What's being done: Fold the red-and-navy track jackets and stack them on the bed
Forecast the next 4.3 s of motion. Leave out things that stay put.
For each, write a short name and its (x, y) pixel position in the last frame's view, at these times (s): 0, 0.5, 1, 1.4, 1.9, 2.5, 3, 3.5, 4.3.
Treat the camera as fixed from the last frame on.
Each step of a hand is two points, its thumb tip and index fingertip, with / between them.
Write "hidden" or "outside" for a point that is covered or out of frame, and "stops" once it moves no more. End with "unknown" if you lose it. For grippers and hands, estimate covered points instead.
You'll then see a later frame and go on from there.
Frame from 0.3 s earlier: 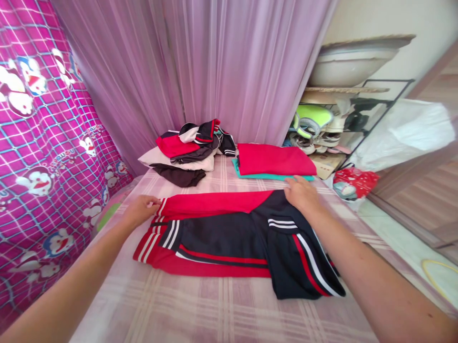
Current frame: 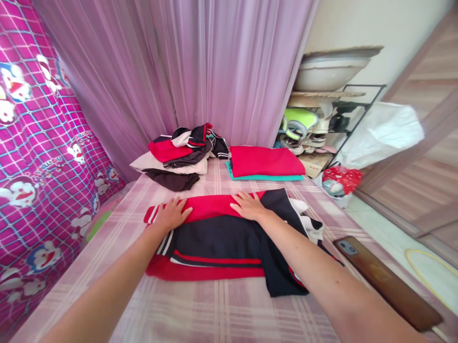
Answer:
red-and-navy track jacket: (233, 236) (230, 236) (229, 235) (227, 232) (224, 234) (228, 232) (226, 230) (225, 229) (229, 230)
left hand: (187, 206)/(185, 197) (187, 209)/(184, 198) (184, 209)/(183, 198) (242, 231)/(244, 220) (265, 236)/(265, 215) (178, 204)/(172, 195) (161, 209)/(157, 195) (185, 222)/(187, 212) (210, 216)/(209, 208)
right hand: (233, 201)/(234, 193) (262, 197)/(265, 190) (279, 211)/(274, 205) (312, 218)/(304, 215) (311, 222)/(301, 217) (310, 222)/(300, 214) (288, 207)/(280, 201) (266, 212)/(260, 205) (255, 206)/(249, 200)

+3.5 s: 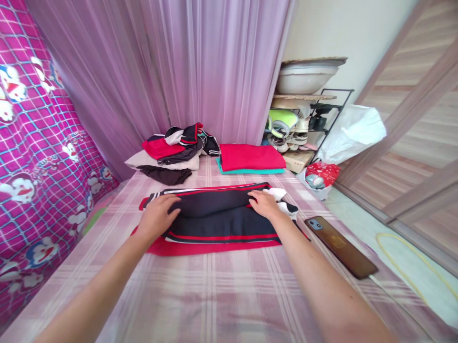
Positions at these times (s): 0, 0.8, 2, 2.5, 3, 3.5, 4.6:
red-and-navy track jacket: (215, 216) (218, 217) (220, 216) (220, 217) (223, 216) (222, 217) (238, 215)
left hand: (178, 210)/(180, 202) (201, 205)/(200, 199) (191, 204)/(188, 195) (142, 211)/(143, 211) (150, 210)/(141, 219) unknown
right hand: (251, 201)/(246, 196) (240, 194)/(235, 190) (228, 208)/(231, 198) (231, 217)/(229, 210) (246, 222)/(241, 216) (249, 221)/(241, 216) (256, 217)/(248, 211)

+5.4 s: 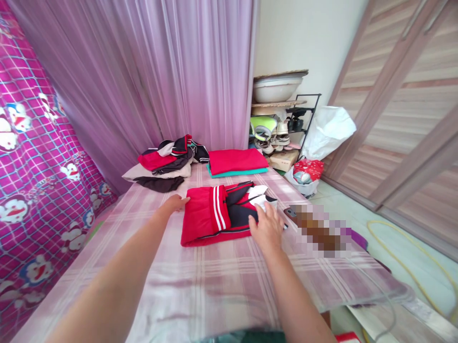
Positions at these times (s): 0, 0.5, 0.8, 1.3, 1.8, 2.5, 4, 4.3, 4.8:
red-and-navy track jacket: (225, 212) (216, 213) (201, 215) (202, 219) (210, 226) (210, 235) (206, 222) (205, 221) (202, 224)
left hand: (191, 198)/(186, 201) (183, 203)/(177, 199) (156, 222)/(154, 222) (167, 229)/(164, 233) (174, 200)/(172, 202) (185, 188)/(183, 189) (182, 212)/(184, 219) (181, 222)/(182, 226) (181, 223)/(177, 223)
right hand: (251, 215)/(254, 205) (249, 193)/(245, 185) (226, 179)/(225, 169) (223, 206)/(226, 193) (233, 188)/(238, 185) (229, 183)/(232, 181) (233, 209)/(237, 221) (231, 218)/(236, 228) (224, 222)/(226, 228)

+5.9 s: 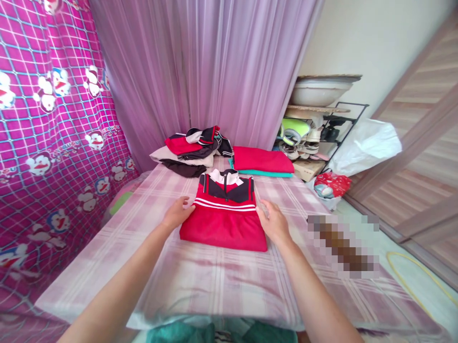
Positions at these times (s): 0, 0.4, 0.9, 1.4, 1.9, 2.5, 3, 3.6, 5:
left hand: (197, 206)/(194, 200) (222, 217)/(220, 202) (221, 214)/(218, 201) (220, 212)/(218, 199) (224, 208)/(221, 197) (206, 220)/(208, 210) (189, 242)/(196, 222) (186, 211)/(187, 217) (223, 194)/(221, 188)
right hand: (255, 208)/(254, 201) (234, 220)/(234, 209) (244, 219)/(240, 210) (252, 211)/(252, 202) (245, 204)/(243, 195) (251, 227)/(245, 215) (257, 254)/(251, 225) (263, 224)/(257, 225) (228, 194)/(231, 188)

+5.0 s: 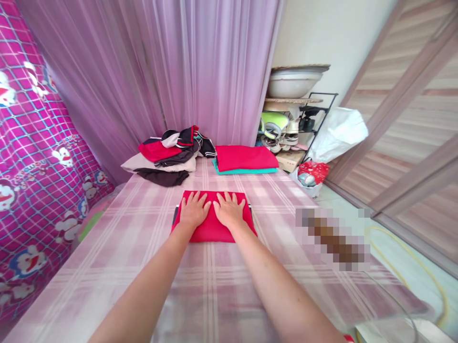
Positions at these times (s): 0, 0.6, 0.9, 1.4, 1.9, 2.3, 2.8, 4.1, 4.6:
red-and-navy track jacket: (213, 216) (213, 215) (213, 216) (213, 215) (214, 215) (213, 216) (214, 210) (247, 154) (246, 153)
left hand: (209, 202)/(206, 194) (194, 212)/(192, 202) (185, 219)/(183, 208) (177, 221)/(172, 219) (176, 222)/(177, 218) (179, 219)/(179, 218) (186, 204)/(187, 198) (210, 177)/(208, 172) (171, 161)/(167, 156)
right hand: (214, 201)/(217, 193) (227, 214)/(231, 202) (240, 223)/(242, 210) (249, 221)/(252, 221) (247, 222)/(250, 223) (245, 221)/(247, 224) (243, 208)/(243, 211) (234, 163)/(233, 156) (232, 192)/(229, 190)

